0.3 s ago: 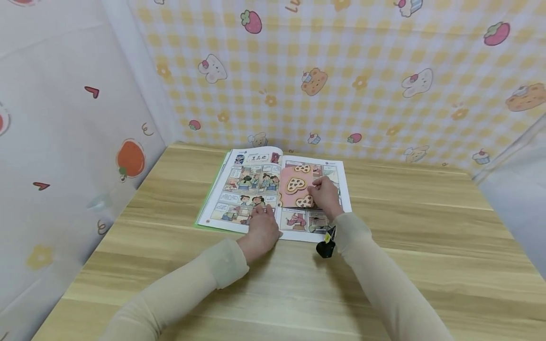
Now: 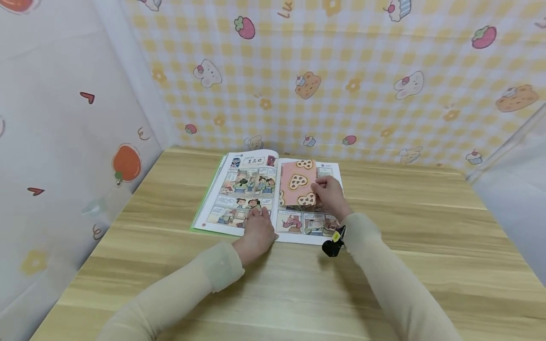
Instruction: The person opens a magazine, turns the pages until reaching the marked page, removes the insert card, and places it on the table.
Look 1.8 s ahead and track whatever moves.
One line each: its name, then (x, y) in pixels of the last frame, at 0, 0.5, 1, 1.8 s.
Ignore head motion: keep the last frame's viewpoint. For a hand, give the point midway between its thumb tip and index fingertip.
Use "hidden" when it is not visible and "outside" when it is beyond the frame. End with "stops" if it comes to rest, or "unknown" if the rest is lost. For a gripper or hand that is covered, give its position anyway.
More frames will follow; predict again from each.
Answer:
pink card with heart pattern: (299, 184) (354, 174) (363, 182) (361, 184)
right hand: (313, 183) (365, 177) (376, 184) (376, 186)

